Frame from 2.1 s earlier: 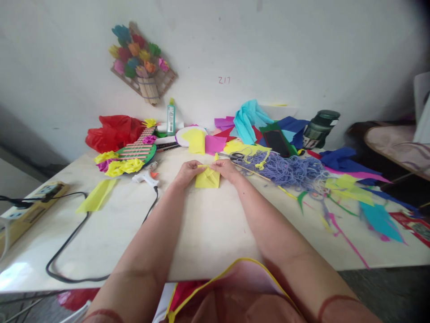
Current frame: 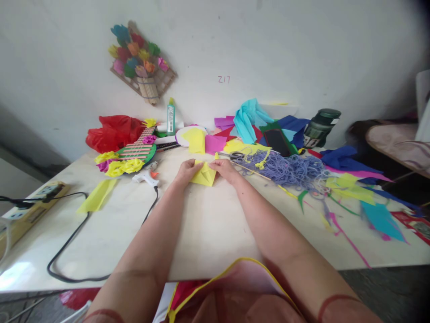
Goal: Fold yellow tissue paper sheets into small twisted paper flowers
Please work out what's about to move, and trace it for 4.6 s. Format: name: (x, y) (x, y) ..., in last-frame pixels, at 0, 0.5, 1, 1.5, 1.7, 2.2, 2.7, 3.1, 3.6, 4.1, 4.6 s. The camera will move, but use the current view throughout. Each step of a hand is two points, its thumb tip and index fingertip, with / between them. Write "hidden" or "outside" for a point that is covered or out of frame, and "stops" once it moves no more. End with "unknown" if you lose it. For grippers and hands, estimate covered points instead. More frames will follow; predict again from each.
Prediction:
yellow tissue paper sheet: (204, 175) (205, 177) (204, 177) (204, 174) (206, 167) (208, 165) (208, 165) (209, 165) (208, 166) (206, 167) (205, 170)
left hand: (204, 166)/(200, 168) (206, 164)/(201, 167) (206, 164)/(198, 170) (199, 157)/(200, 164) (197, 160)/(198, 155) (202, 166)/(200, 158) (200, 164)/(201, 159) (202, 165)/(201, 159) (201, 166)/(202, 161) (203, 168)/(200, 156) (204, 170)/(203, 166)

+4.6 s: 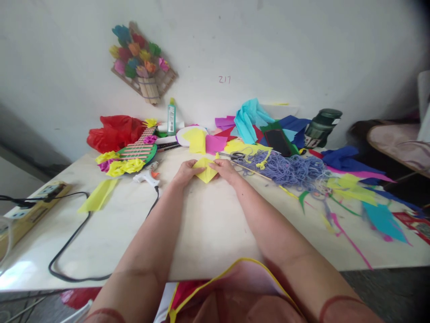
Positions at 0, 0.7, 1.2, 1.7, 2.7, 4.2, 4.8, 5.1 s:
yellow tissue paper sheet: (206, 170) (206, 169) (202, 165) (200, 162) stops
right hand: (208, 165)/(211, 168) (211, 162)/(210, 163) (211, 172)/(204, 163) (206, 170)/(202, 168) (201, 170)/(202, 170) (205, 168)/(208, 169) (216, 156)/(217, 152) (209, 164)/(211, 157)

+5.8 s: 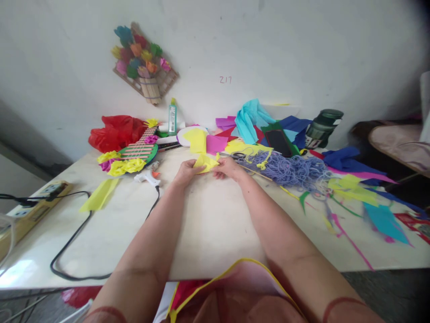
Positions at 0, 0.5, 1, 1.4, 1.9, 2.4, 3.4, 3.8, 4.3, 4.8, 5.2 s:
left hand: (205, 168)/(204, 167) (209, 171)/(210, 162) (198, 158)/(201, 161) (201, 162)/(200, 165) (204, 165)/(205, 163) (204, 165)/(205, 164) (200, 160)/(200, 156) (200, 161)/(201, 157) (200, 161)/(202, 156) (201, 161)/(202, 156) (203, 163)/(204, 159)
right hand: (208, 170)/(214, 170) (209, 168)/(213, 169) (213, 159)/(214, 160) (211, 158)/(211, 159) (210, 159)/(210, 160) (209, 160)/(210, 162) (208, 165)/(212, 163) (208, 166)/(212, 162) (208, 165)/(211, 165) (208, 165)/(212, 167) (208, 164)/(210, 159)

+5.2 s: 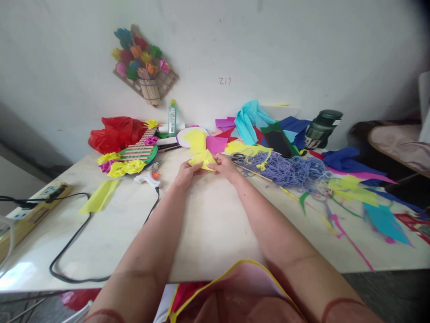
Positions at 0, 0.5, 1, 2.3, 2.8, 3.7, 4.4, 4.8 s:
yellow tissue paper sheet: (204, 160) (205, 160) (205, 160) (209, 167) stops
left hand: (203, 164)/(204, 160) (204, 166)/(205, 164) (203, 166)/(204, 165) (206, 169)/(203, 170) (205, 167)/(207, 168) (202, 167)/(206, 162) stops
right hand: (208, 165)/(210, 160) (206, 168)/(211, 168) (206, 167)/(211, 167) (208, 171)/(211, 170) (209, 168)/(212, 168) (210, 167)/(207, 164) stops

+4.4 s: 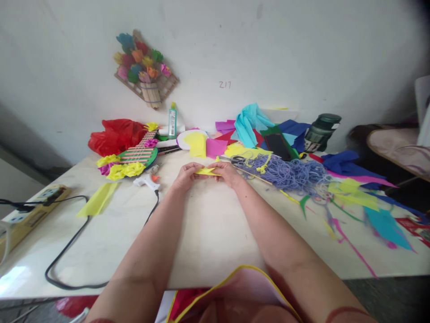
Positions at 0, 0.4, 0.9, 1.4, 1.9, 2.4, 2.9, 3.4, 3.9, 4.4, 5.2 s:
right hand: (211, 171)/(207, 168) (212, 169)/(207, 167) (210, 169)/(208, 166) (210, 165)/(209, 161) (213, 162)/(211, 167) (211, 166)/(211, 169) (208, 168)/(211, 170) stops

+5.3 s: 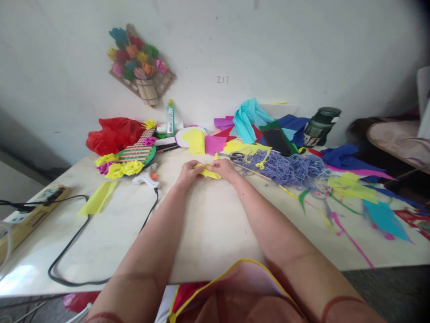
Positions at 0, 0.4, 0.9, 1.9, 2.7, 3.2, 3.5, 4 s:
yellow tissue paper sheet: (210, 173) (209, 174) (208, 171) (207, 166) stops
left hand: (207, 166)/(204, 168) (206, 167)/(203, 169) (206, 166)/(204, 167) (204, 166)/(203, 167) (202, 168)/(205, 163) (201, 168)/(204, 162) (200, 168)/(202, 163) (196, 165)/(202, 164)
right hand: (206, 169)/(208, 170) (206, 169)/(208, 171) (206, 168)/(209, 168) (210, 161)/(210, 164) (210, 166)/(209, 163) (211, 166)/(209, 162) (213, 165)/(211, 162) (213, 160)/(212, 163)

